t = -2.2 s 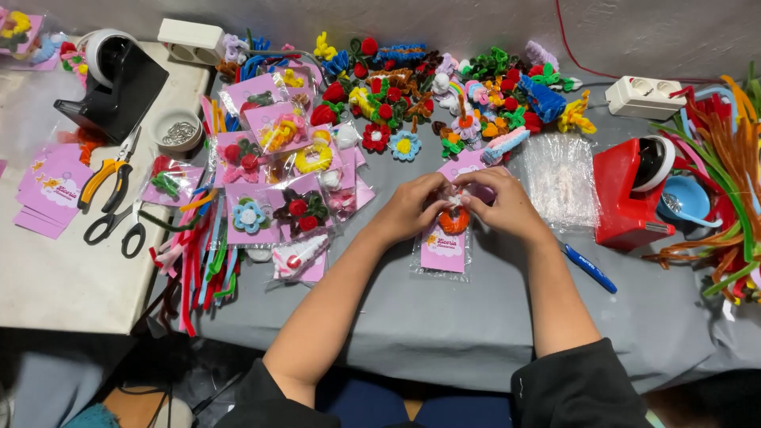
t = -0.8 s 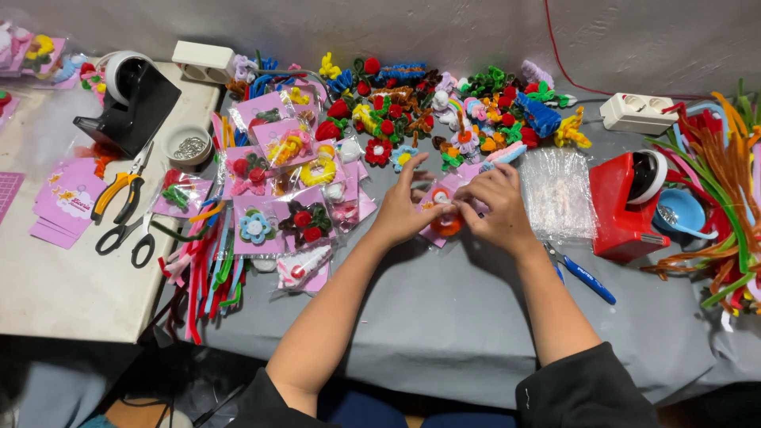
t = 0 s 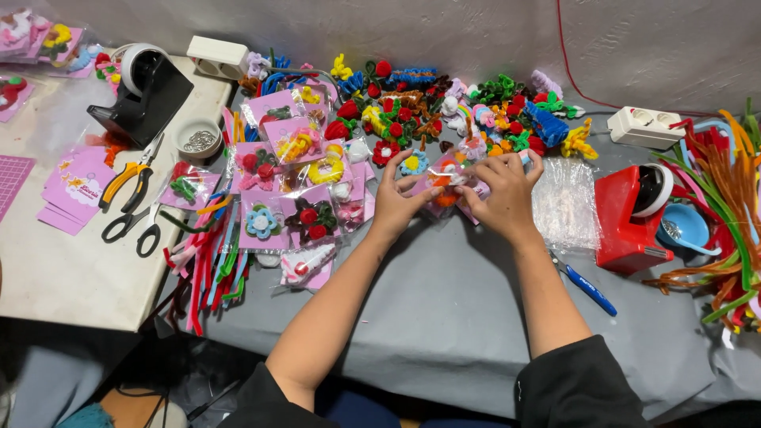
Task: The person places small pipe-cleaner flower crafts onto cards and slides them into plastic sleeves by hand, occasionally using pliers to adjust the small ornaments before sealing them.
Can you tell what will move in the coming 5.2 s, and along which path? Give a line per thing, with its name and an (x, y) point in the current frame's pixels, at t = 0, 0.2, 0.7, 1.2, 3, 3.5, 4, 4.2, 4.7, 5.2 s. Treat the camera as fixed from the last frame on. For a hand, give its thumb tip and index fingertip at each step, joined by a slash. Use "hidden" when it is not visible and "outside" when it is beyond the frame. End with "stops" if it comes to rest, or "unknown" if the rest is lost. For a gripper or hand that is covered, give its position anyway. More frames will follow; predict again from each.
clear sleeve with pink card and orange ornament: (442, 190) (439, 182) (429, 181) (436, 178) (439, 200) (437, 200) (438, 197) (443, 193) (456, 185) (449, 187)
left hand: (441, 193)/(411, 151) (435, 188)/(417, 156) (429, 181)/(423, 167) (429, 181)/(423, 167) unknown
right hand: (463, 189)/(466, 177) (460, 188)/(462, 178) (445, 201)/(446, 180) (464, 180)/(494, 135) (458, 185)/(455, 161) (458, 184)/(459, 156) (461, 184)/(463, 155) (467, 180)/(475, 149) (478, 168)/(479, 152) (478, 161)/(471, 163)

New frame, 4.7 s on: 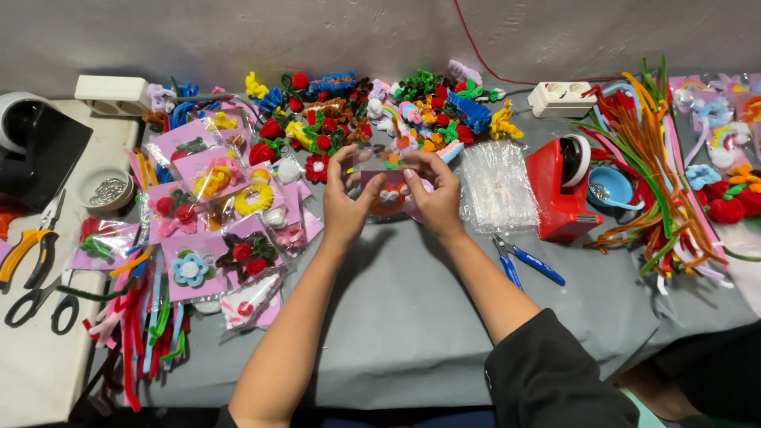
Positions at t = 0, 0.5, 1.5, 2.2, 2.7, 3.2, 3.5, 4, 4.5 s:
clear sleeve with pink card and orange ornament: (388, 191) (382, 195) (382, 173) (380, 196) (396, 192) (361, 183) (356, 186) (374, 192) (383, 197)
left hand: (383, 176)/(355, 150) (363, 170)/(359, 167) (352, 173)/(346, 173) (364, 176)/(359, 174) (362, 180)/(352, 164) (364, 187)/(352, 160) (359, 182)/(349, 165) (376, 196)/(371, 168) (382, 203)/(387, 172)
right hand: (407, 170)/(404, 155) (404, 164)/(397, 167) (414, 166)/(408, 158) (393, 179)/(394, 173) (416, 162)/(414, 167) (370, 201)/(355, 184) (360, 219)/(351, 192) (509, 202)/(505, 190) (585, 202)/(586, 202)

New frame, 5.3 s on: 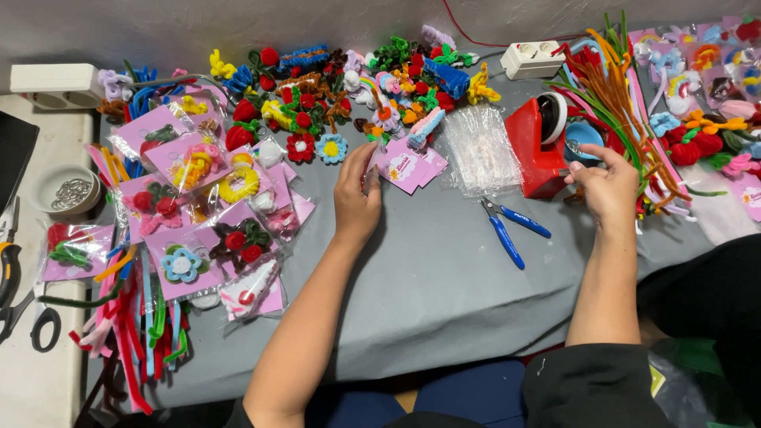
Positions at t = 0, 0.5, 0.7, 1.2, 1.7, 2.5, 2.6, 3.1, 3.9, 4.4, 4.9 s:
left hand: (372, 171)/(376, 145) (370, 169)/(373, 144) (369, 169)/(371, 145) (368, 170)/(371, 144) (369, 170)/(371, 144) (370, 169)/(373, 145) (370, 169)/(372, 144) (367, 170)/(368, 142) (363, 173)/(360, 136) (370, 174)/(371, 139) (380, 174)/(380, 143)
right hand: (573, 167)/(579, 149) (572, 175)/(567, 168) (571, 178)/(563, 169) (564, 182)/(568, 170) (563, 185)/(567, 171) (563, 194)/(564, 173) (561, 194)/(562, 168) (560, 196)/(567, 164) (379, 162)/(385, 119) (385, 166)/(392, 122) (386, 165)/(396, 125)

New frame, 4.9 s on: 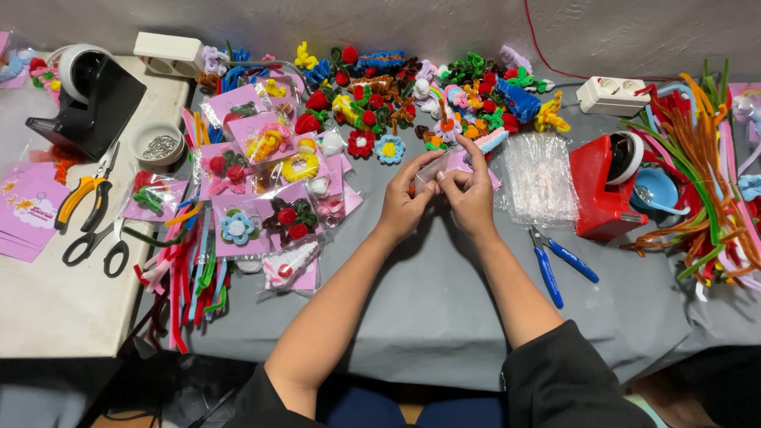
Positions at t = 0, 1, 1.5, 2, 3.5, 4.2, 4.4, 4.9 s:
clear sleeve with pink card and orange ornament: (433, 172) (426, 175) (406, 162) (432, 164) (227, 145) (241, 146) stops
left hand: (434, 181)/(441, 151) (430, 174)/(436, 153) (411, 163)/(405, 131) (405, 159)/(386, 125) (214, 137)/(193, 117) (371, 164)/(365, 141) (430, 174)/(429, 152) (433, 187)/(435, 168)
right hand: (441, 174)/(459, 137) (434, 189)/(450, 139) (431, 180)/(442, 148) (441, 174)/(440, 155) (426, 188)/(417, 181) (426, 188)/(418, 184) (458, 167)/(451, 162) (527, 173)/(535, 151)

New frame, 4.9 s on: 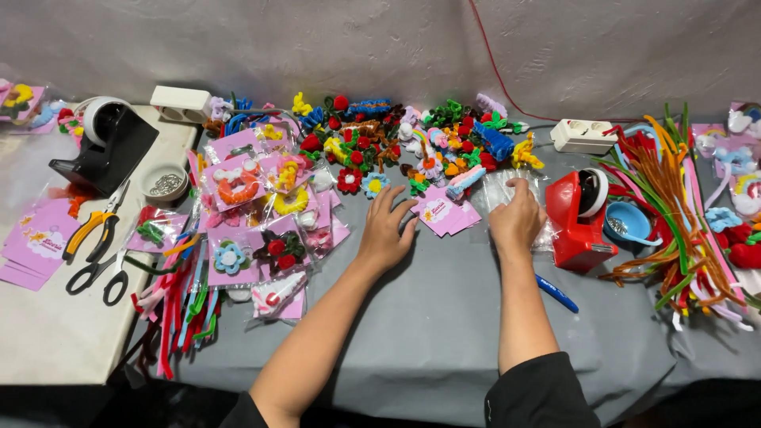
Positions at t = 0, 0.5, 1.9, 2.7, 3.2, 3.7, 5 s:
clear plastic sleeve: (514, 204) (479, 195) (399, 253) (426, 267) (425, 274) (406, 267) (420, 236)
pink printed card: (438, 210) (438, 210) (435, 207) (456, 182) (437, 200) (418, 223) (421, 227)
left hand: (414, 220)/(416, 203) (418, 215)/(418, 195) (395, 210)/(389, 199) (423, 228)/(419, 228) (424, 226)/(413, 225) (411, 213)/(399, 203) (414, 226)/(415, 205)
right hand: (504, 207)/(510, 187) (476, 193)/(488, 176) (431, 225)/(452, 181) (458, 187)/(466, 183) (440, 200)/(454, 171) (422, 216)/(424, 195) (429, 211)/(433, 213)

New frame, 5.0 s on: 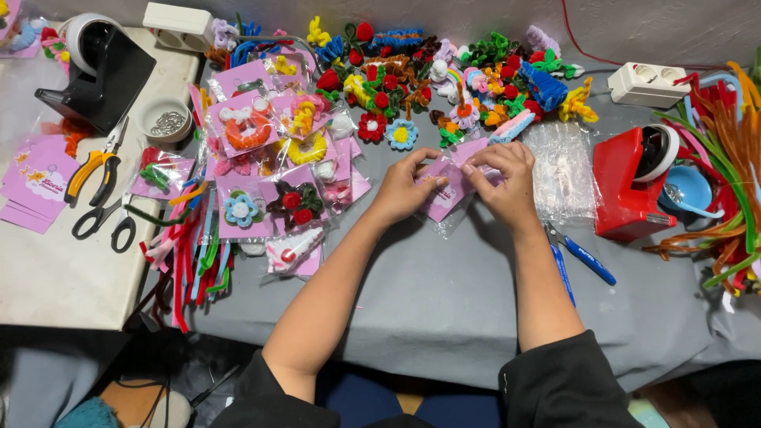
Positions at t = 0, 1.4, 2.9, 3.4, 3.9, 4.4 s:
clear plastic sleeve: (449, 194) (424, 218) (427, 203) stops
pink printed card: (452, 184) (422, 224) (420, 215) stops
rainbow pipe-cleaner ornament with white clouds: hidden hidden (487, 55) (499, 80) (434, 136) (423, 134)
left hand: (444, 182)/(447, 158) (439, 163)/(438, 162) (417, 158)/(407, 140) (419, 145)/(413, 141) (417, 131)/(421, 129) (405, 136)/(405, 136)
right hand: (463, 166)/(467, 168) (460, 171)/(462, 150) (490, 59)/(493, 51) (509, 75)/(513, 63) (436, 125)/(430, 100) (485, 102)/(491, 87)

